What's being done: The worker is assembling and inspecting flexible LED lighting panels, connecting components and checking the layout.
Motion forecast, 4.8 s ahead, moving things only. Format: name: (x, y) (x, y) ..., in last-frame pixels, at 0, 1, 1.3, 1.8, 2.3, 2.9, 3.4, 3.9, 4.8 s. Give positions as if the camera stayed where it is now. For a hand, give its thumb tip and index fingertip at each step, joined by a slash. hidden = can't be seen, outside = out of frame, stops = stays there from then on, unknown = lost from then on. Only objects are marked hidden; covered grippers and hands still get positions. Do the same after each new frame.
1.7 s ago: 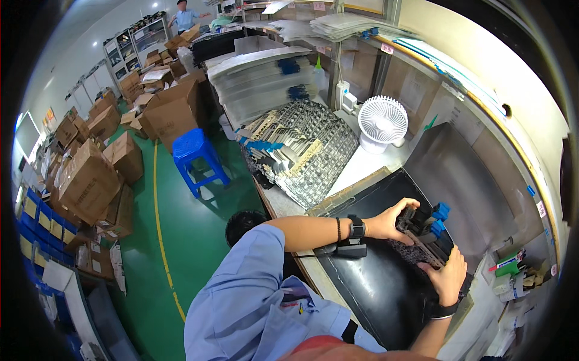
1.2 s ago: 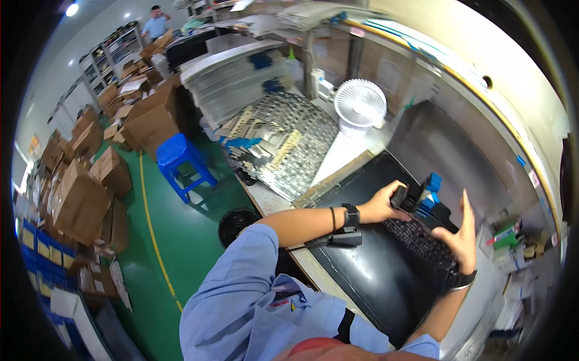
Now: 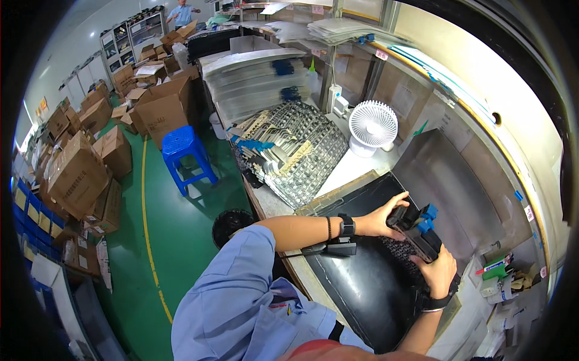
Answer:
stack of black flexible panels with blue-tipped ribbon tails: (413, 240) (414, 245) (413, 243) (418, 247) (419, 250) (420, 260) (416, 243) (414, 242) (411, 239)
left hand: (400, 241)/(409, 193) (399, 249)/(407, 196) (399, 248)/(409, 198) (402, 259)/(427, 192) (415, 258)/(437, 197) (416, 265)/(435, 243) (402, 239)/(420, 221) (395, 223)/(405, 222) (403, 192)/(400, 187)
right hand: (414, 261)/(435, 248) (410, 269)/(442, 238) (412, 266)/(440, 239) stops

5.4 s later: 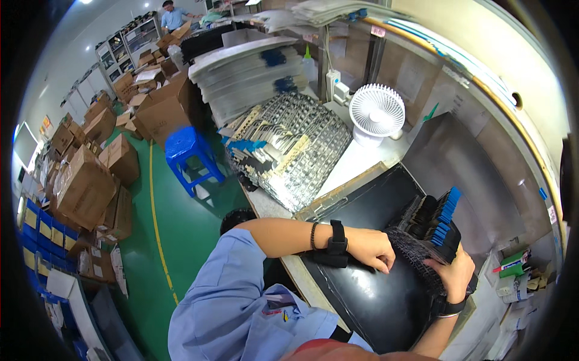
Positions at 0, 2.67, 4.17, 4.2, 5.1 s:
left hand: (384, 274)/(384, 270) (385, 266)/(386, 263) (384, 164)/(374, 173) (384, 164)/(374, 173) (373, 146)/(370, 144)

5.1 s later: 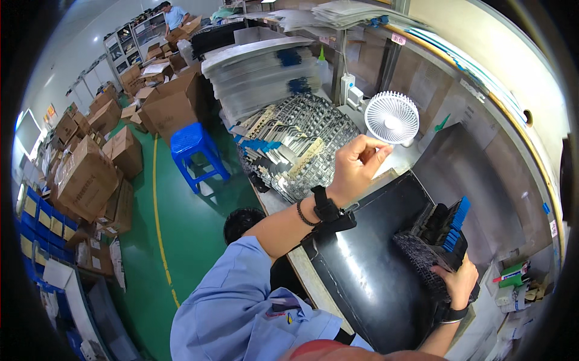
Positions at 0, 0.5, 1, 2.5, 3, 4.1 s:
stack of black flexible panels with blue-tipped ribbon tails: (432, 245) (433, 246) (432, 246) (434, 248) (435, 243) (421, 214)
left hand: (389, 154)/(387, 151) (379, 141)/(372, 152) (372, 130)/(368, 142) (376, 134)/(371, 145) (391, 154)/(384, 159) (403, 169)/(428, 202)
right hand: (436, 271)/(459, 249) (436, 270)/(457, 249) (437, 271)/(458, 247) (438, 270)/(460, 248) (438, 271)/(460, 249) (456, 228)/(458, 217)

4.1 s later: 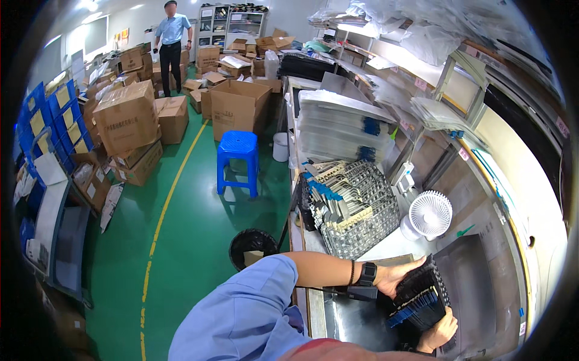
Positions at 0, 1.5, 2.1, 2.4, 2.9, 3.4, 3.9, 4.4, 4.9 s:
stack of black flexible panels with blue-tipped ribbon tails: (422, 296) (423, 305) (421, 306) (426, 310) (427, 309) (428, 312) (429, 313) (425, 311) (421, 307)
single black perforated flexible panel: hidden hidden hidden hidden hidden hidden hidden (433, 329) (442, 314)
left hand: (424, 256)/(432, 288) (410, 281)/(415, 275) (412, 282)/(412, 279) (415, 270)/(409, 257) (401, 303)/(404, 304) stops
right hand: (444, 316)/(449, 308) (398, 317)/(411, 298) (393, 307)/(402, 292) (400, 301)/(406, 286) (400, 305)/(406, 292) (403, 310)/(410, 296) (402, 311)/(410, 296) (395, 323)/(409, 311) (431, 324)/(436, 306)

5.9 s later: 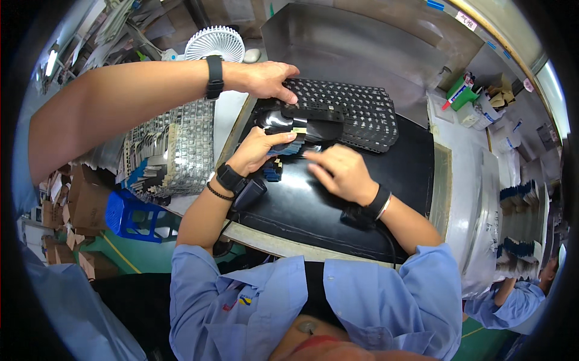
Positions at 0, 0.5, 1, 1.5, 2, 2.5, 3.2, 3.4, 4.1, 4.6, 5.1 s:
right hand: (311, 171)/(306, 146) (299, 185)/(296, 153) (299, 194)/(290, 175) (298, 189)/(289, 172) (305, 191)/(296, 176) stops

